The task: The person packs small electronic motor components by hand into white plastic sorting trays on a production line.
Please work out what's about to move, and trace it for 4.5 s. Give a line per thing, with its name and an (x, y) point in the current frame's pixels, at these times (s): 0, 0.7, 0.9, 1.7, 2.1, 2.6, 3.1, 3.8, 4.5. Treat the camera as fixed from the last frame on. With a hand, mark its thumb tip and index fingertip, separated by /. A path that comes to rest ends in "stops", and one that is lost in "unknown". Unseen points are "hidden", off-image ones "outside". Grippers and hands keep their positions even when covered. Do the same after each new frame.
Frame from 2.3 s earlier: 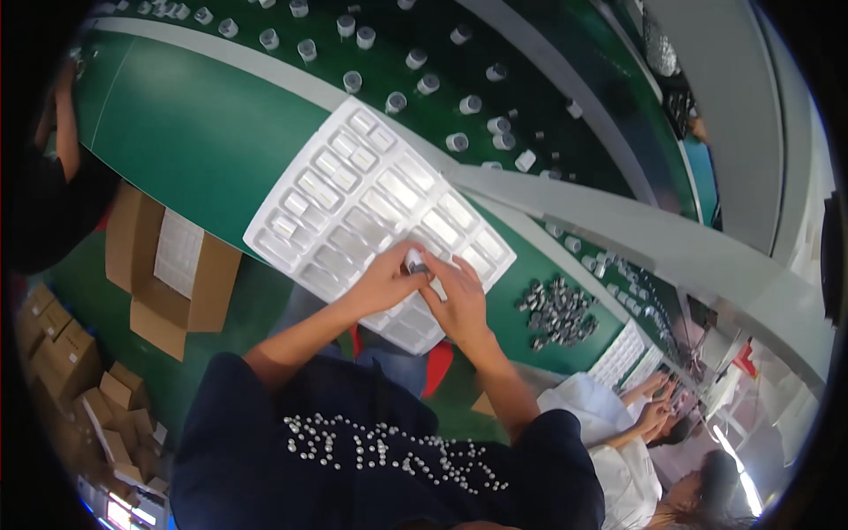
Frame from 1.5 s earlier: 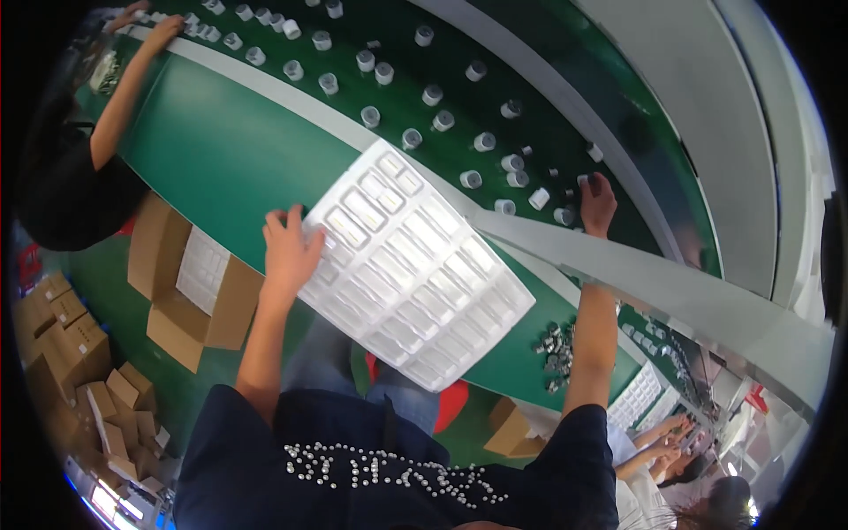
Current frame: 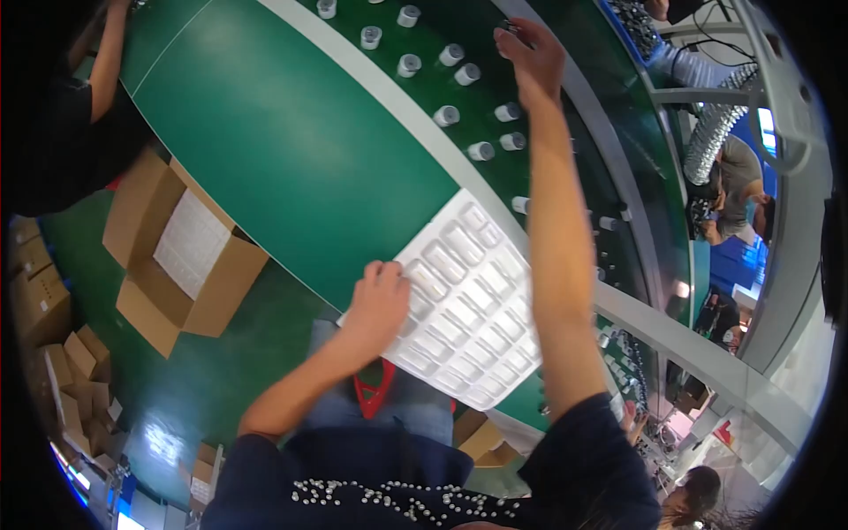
white cylindrical housing: hidden (506, 364) (538, 397) (566, 441) (493, 407) (536, 365) (619, 245) hidden hidden
gray pronged insert: (509, 28) (527, 348) (563, 378) (569, 442) (492, 406) (533, 357) hidden hidden hidden
white cylindrical housing: (376, 295) (376, 295) (376, 295) (376, 295) (376, 295) (376, 295) (377, 308) (409, 331) (478, 344)
left hand: (403, 305)/(404, 286) (483, 345)/(503, 328) (518, 378)/(536, 360) (560, 414)/(559, 415) (495, 410)/(486, 395) (471, 402)/(467, 372) (383, 325)/(371, 301) (415, 331)/(407, 317) (486, 344)/(489, 323)
right hand: (503, 38)/(512, 26) (542, 353)/(535, 338) (575, 380)/(566, 365) (559, 448)/(581, 439) (491, 420)/(506, 409) (530, 357)/(546, 347) (620, 246)/(630, 238) (548, 141)/(548, 122) (572, 350)/(567, 332)

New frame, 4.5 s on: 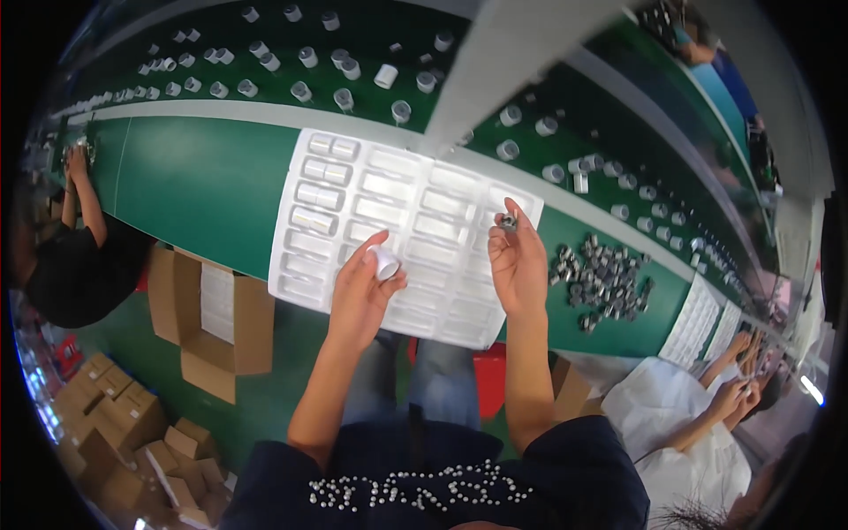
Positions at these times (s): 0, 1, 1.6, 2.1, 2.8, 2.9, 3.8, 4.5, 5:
white cylindrical housing: (383, 262) (411, 283) (396, 276) hidden hidden hidden hidden hidden hidden
gray pronged insert: (506, 221) (430, 279) (403, 284) hidden hidden hidden hidden hidden hidden
bunch of small gray components: hidden hidden hidden hidden hidden hidden (414, 53) (487, 73) (480, 71)
left hand: (374, 255)/(386, 235) (418, 302)/(426, 257) (425, 287)/(408, 239) (367, 249)/(342, 219) (327, 230)/(295, 222) stops
right hand: (526, 220)/(509, 204) (438, 299)/(441, 266) (417, 295)/(407, 260) (582, 131)/(588, 112) (392, 63)/(349, 40) (396, 65)/(353, 43) (414, 69)/(409, 62) (477, 88)/(470, 71) (466, 86)/(458, 63)

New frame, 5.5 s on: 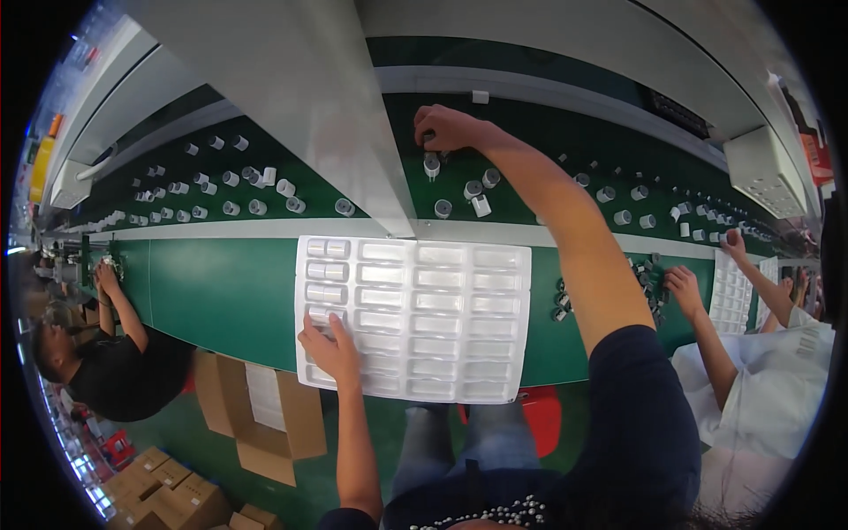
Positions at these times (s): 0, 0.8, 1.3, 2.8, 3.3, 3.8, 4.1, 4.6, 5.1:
white cylindrical housing: (318, 315) (318, 315) (318, 315) (323, 335) (466, 314) (511, 329) (523, 323) (514, 309) (470, 166)
gray pronged insert: hidden hidden hidden (563, 206) (518, 324) (531, 343) (531, 338) (507, 321) hidden
bunch of small gray components: (429, 138) (433, 145) (497, 148) (548, 163) stops
left hand: (331, 317)/(308, 314) (332, 319)/(309, 317) (333, 318)/(310, 316) (320, 333)/(317, 323) (442, 311)/(452, 295) (490, 319)/(500, 313) (503, 322)/(511, 316) (514, 319)/(512, 298) (479, 167)/(464, 149)
right hand: (427, 148)/(417, 144) (440, 164)/(427, 152) (494, 157)/(490, 145) (573, 205)/(562, 197) (522, 332)/(517, 307) (537, 350)/(546, 318) (523, 349)/(564, 320) (507, 339)/(530, 300) (520, 155)/(530, 144)

